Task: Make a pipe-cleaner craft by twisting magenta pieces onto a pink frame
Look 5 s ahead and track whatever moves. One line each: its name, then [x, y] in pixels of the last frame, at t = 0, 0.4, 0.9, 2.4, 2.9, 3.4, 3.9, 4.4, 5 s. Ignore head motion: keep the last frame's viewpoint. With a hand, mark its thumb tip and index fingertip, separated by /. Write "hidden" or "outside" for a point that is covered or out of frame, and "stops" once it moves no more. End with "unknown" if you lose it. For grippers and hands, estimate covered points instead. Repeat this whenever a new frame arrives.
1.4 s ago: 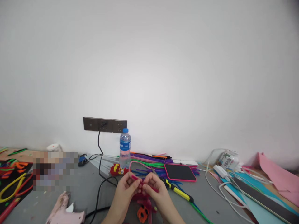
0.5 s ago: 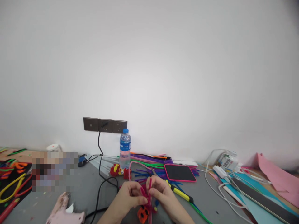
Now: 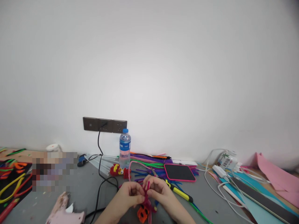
pink pipe-cleaner frame with magenta strands: [147, 200] [146, 195] [146, 194] [142, 195] [144, 196] [145, 195] [146, 199] stops
magenta pipe-cleaner piece: [147, 190] [146, 185] [146, 183] [141, 181] [140, 181] [140, 181] [143, 188] stops
left hand: [150, 200]/[143, 198] [146, 192]/[145, 190] [143, 188]/[144, 189] [141, 179]/[143, 185] [140, 181]/[139, 184] [141, 181]/[139, 183] [145, 192]/[143, 195] [147, 195]/[147, 202] [147, 193]/[142, 200]
right hand: [147, 192]/[147, 191] [146, 183]/[149, 183] [148, 180]/[150, 180] [145, 186]/[143, 194] [144, 189]/[142, 192] [145, 188]/[143, 191] [145, 192]/[145, 190] [144, 194]/[146, 190] [142, 186]/[148, 192]

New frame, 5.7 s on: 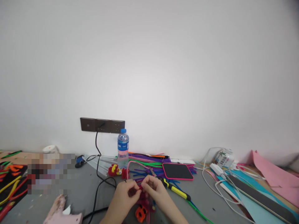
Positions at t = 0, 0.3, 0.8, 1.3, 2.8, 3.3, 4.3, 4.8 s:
pink pipe-cleaner frame with magenta strands: [143, 198] [144, 198] [142, 197] [135, 192] [141, 192] stops
magenta pipe-cleaner piece: hidden hidden hidden hidden [150, 176] [148, 179] [147, 183] [148, 185]
left hand: [139, 191]/[139, 196] [139, 190]/[140, 195] [140, 189]/[142, 189] [131, 179]/[131, 184] [140, 191]/[136, 190] [141, 187]/[137, 185] [139, 185]/[138, 188] [138, 182]/[136, 188]
right hand: [142, 182]/[144, 188] [142, 182]/[145, 189] [142, 183]/[145, 189] [142, 197]/[140, 196] [151, 173]/[152, 177] [148, 178]/[151, 178] [145, 183]/[147, 185] [145, 184]/[147, 186]

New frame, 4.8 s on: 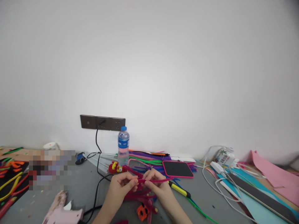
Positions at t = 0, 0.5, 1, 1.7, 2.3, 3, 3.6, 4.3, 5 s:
magenta pipe-cleaner piece: [149, 182] [147, 187] [148, 198] [146, 186] [143, 186] [148, 186] [145, 180] [144, 184] [142, 181]
left hand: [138, 179]/[137, 185] [141, 182]/[139, 185] [142, 189]/[140, 192] [136, 215]/[135, 216] [140, 184]/[134, 188] [146, 198]/[140, 203] [140, 181]/[140, 182] [138, 178]/[138, 183] [140, 178]/[140, 178]
right hand: [146, 181]/[148, 183] [146, 190]/[147, 189] [146, 201]/[147, 198] [145, 186]/[148, 184] [141, 189]/[143, 187] [145, 187]/[146, 190] [146, 178]/[147, 181] [144, 185]/[146, 185] [141, 181]/[143, 182]

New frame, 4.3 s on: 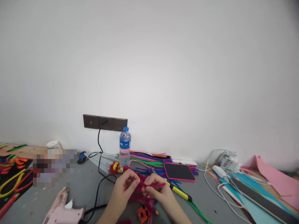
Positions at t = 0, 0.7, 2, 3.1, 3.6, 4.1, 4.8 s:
left hand: [139, 179]/[139, 184] [141, 180]/[141, 179] [148, 194]/[145, 179] [147, 196]/[143, 192] [145, 189]/[145, 191] [145, 192]/[145, 193] [146, 190]/[143, 190]
right hand: [145, 186]/[147, 186] [143, 182]/[144, 183] [145, 185]/[148, 187] [143, 188]/[147, 190] [145, 181]/[148, 186] stops

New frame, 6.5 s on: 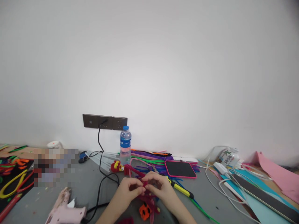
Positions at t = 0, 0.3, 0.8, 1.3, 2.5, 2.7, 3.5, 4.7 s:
pink pipe-cleaner frame with magenta strands: [145, 189] [144, 188] [144, 188] [142, 186] [142, 181] [142, 181] [145, 183] [145, 183]
magenta pipe-cleaner piece: [144, 185] [144, 185] [144, 184] [141, 178] hidden hidden hidden hidden
left hand: [146, 189]/[145, 195] [146, 188]/[145, 197] [145, 187]/[143, 187] [137, 181]/[139, 185] [134, 171]/[134, 171] [133, 169]/[133, 171] [140, 181]/[142, 180] [140, 176]/[140, 179]
right hand: [145, 185]/[142, 182] [144, 185]/[143, 184] [145, 181]/[144, 184] [146, 180]/[144, 181] [156, 168]/[154, 171] [160, 167]/[156, 167] [162, 164]/[167, 173] [154, 170]/[162, 177]

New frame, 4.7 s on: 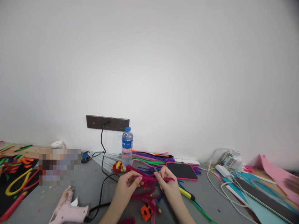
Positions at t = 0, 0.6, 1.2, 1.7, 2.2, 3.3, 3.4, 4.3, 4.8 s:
left hand: [142, 177]/[142, 180] [142, 179]/[144, 180] [144, 181]/[144, 181] [145, 182]/[144, 183] [144, 180]/[143, 184] [146, 198]/[144, 203] [147, 203]/[146, 207] [143, 177]/[139, 184] [141, 175]/[139, 183]
right hand: [155, 171]/[164, 179] [147, 180]/[149, 184] [148, 181]/[150, 184] [148, 180]/[150, 183] [148, 184]/[149, 186] [151, 180]/[153, 183] [150, 181]/[152, 183] [146, 183]/[148, 185] [147, 181]/[148, 183]

